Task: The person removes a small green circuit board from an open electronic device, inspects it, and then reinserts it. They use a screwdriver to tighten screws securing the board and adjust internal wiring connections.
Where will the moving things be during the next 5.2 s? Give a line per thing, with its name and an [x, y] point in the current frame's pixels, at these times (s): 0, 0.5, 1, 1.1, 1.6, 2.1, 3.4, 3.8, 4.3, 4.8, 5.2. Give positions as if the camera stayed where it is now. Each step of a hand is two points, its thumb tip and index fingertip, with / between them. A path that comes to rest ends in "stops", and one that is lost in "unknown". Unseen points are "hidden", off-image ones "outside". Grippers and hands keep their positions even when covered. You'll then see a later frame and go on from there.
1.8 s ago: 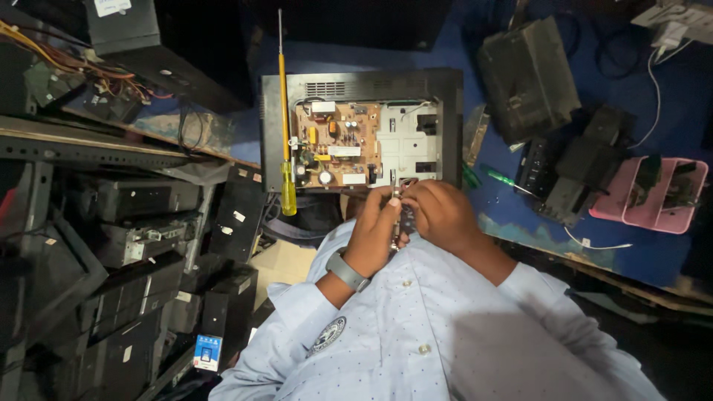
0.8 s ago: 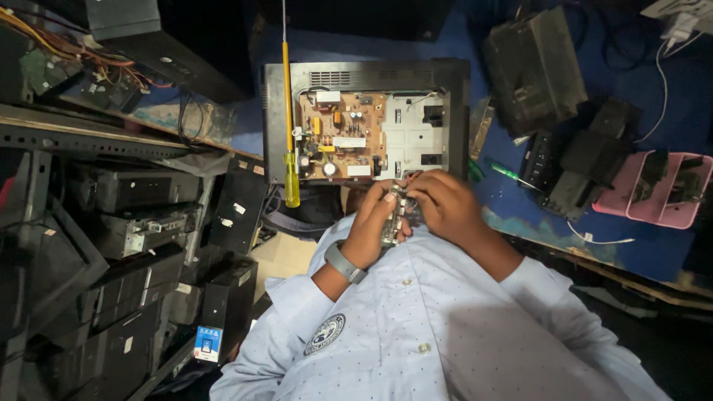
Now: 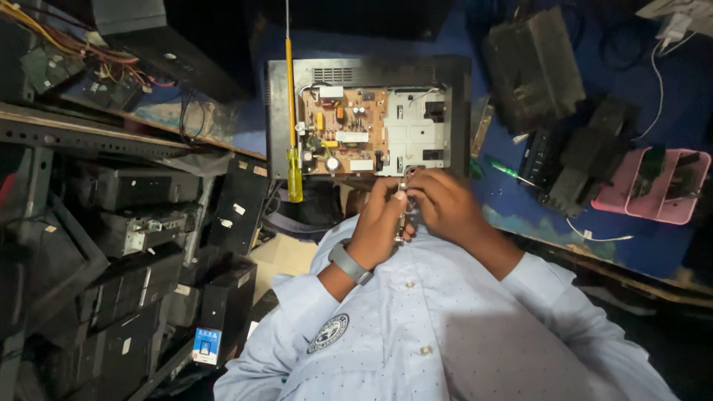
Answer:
small green circuit board: [401, 212] [396, 214] [398, 214] [399, 211] [387, 211] [384, 221] [390, 220] [394, 217] [391, 215] [422, 160] [425, 149]
left hand: [402, 194]/[406, 187] [393, 193]/[403, 189] [400, 199]/[400, 187] [401, 199]/[398, 191] [377, 188]/[395, 180] [367, 199]/[391, 188] [393, 210]/[387, 187] [391, 206]/[388, 186] [386, 203]/[386, 187] [414, 212]/[423, 157] [423, 175]/[427, 135]
right hand: [413, 191]/[411, 182] [411, 194]/[409, 185] [416, 202]/[404, 190] [420, 205]/[409, 193] [421, 200]/[415, 181] [453, 207]/[447, 186] [400, 203]/[402, 205] [399, 200]/[399, 204] [398, 203]/[399, 205] [413, 193]/[398, 182] [416, 185]/[413, 180]

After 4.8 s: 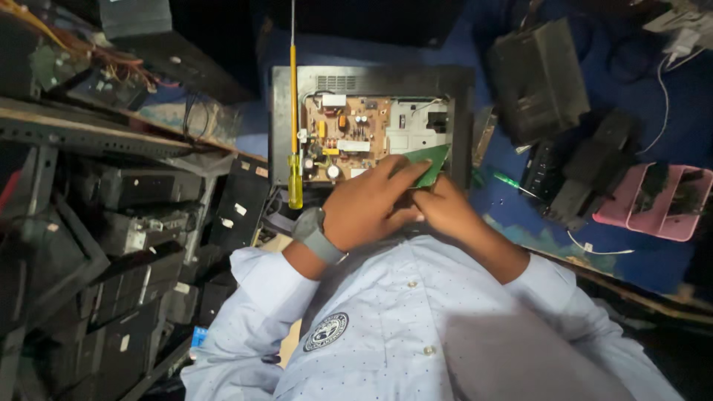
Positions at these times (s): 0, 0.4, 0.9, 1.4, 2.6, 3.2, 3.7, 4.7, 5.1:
small green circuit board: [426, 166] [428, 156] [431, 138] [432, 139] [431, 136] [434, 136] [437, 144] [416, 163] [397, 178]
left hand: [417, 218]/[426, 164] [426, 182]/[430, 141] [419, 138]/[431, 126] [420, 139]/[433, 124] [421, 156]/[433, 127] [422, 150]/[427, 123] [423, 156]/[432, 126] [401, 154]/[408, 142] [374, 159]/[374, 165]
right hand: [417, 197]/[402, 186] [419, 189]/[417, 184] [440, 191]/[442, 175] [414, 189]/[438, 173] [410, 170]/[418, 165] [407, 167]/[420, 168] [407, 177]/[420, 175] [431, 188]/[464, 176] [422, 200]/[426, 203]

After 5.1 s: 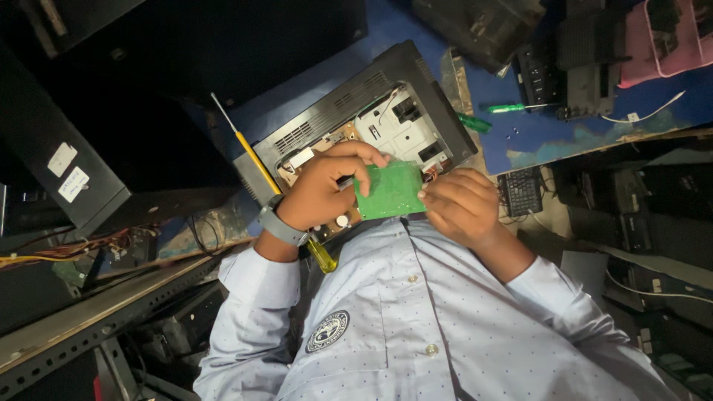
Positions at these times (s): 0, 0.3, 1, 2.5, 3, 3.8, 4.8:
small green circuit board: [389, 190] [389, 192] [398, 149] [392, 140] [392, 137] [387, 138] [396, 152]
left hand: [361, 186]/[361, 193] [357, 188]/[355, 192] [381, 167]/[385, 153] [387, 155]/[387, 148] [400, 154]/[375, 168] [395, 150]/[380, 162] [398, 168]/[383, 164]
right hand: [423, 196]/[425, 198] [423, 196]/[423, 198] [427, 163]/[441, 136] [393, 178]/[401, 171] [396, 179]/[403, 168] [392, 178]/[401, 166] [432, 172]/[438, 140]

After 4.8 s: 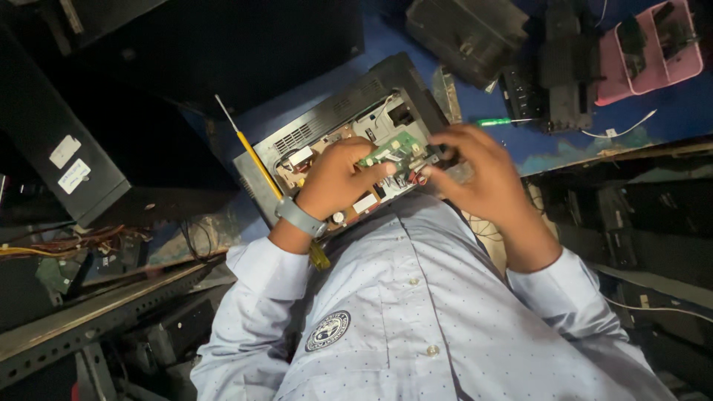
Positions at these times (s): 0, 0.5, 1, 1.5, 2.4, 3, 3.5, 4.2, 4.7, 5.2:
small green circuit board: [394, 154] [411, 196] [415, 210] [418, 215] [418, 190] [414, 195] [378, 214] [406, 234] [400, 235] [389, 227]
left hand: [396, 169]/[381, 167] [390, 211]/[408, 186] [385, 231]/[386, 222] [395, 243]/[391, 229] [405, 227]/[375, 204] [441, 243]/[384, 186] [402, 223]/[350, 205] [390, 255]/[371, 220] [375, 259]/[380, 216] [359, 256]/[376, 208]
right hand: [428, 173]/[434, 142] [436, 197]/[436, 189] [441, 203]/[439, 203] [442, 210]/[437, 209] [444, 192]/[432, 190] [441, 193]/[430, 186] [443, 187]/[429, 182] outside outside unknown

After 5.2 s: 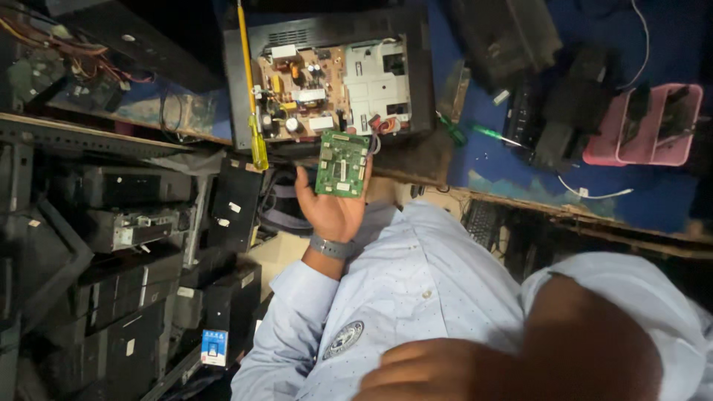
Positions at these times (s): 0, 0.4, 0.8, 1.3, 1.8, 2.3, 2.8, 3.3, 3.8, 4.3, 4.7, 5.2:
small green circuit board: [342, 165] [329, 149] [319, 129] [330, 126] [344, 145] [357, 163] [374, 102] [394, 100] [390, 96] stops
long yellow screwdriver: [250, 80] [250, 80] [250, 80] [250, 80] [250, 80] [250, 80] [250, 80] [250, 80] [250, 80] [259, 77] [249, 70] [216, 52]
left hand: [298, 168]/[338, 135] [304, 154]/[324, 125] [290, 133]/[324, 118] [301, 127]/[341, 126] [331, 158]/[349, 160] [355, 169]/[368, 151] [373, 158]/[383, 134] [318, 152]/[329, 140] [240, 113]/[243, 104] [278, 147]/[244, 134] [242, 136]/[223, 130] [248, 140]/[239, 124]

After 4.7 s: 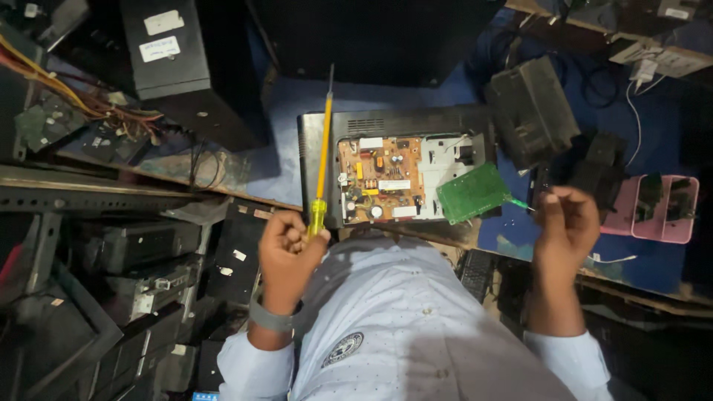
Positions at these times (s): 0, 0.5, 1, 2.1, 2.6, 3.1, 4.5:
small green circuit board: [474, 194] [474, 194] [474, 194] [477, 195] [461, 200] [454, 210] [452, 169]
long yellow screwdriver: [324, 162] [303, 153] [314, 168] [321, 171] stops
left hand: [324, 231]/[305, 226] [346, 243]/[338, 229] [333, 244]/[330, 229] [319, 229]/[300, 208] [455, 242]/[456, 210] [448, 228]/[450, 202] [433, 169]/[437, 143]
right hand: [547, 199]/[551, 194] [467, 194]/[471, 175] [516, 192]/[527, 174] [500, 196]/[512, 180] [453, 221]/[470, 201] [453, 228]/[477, 197] [494, 248]/[489, 239]

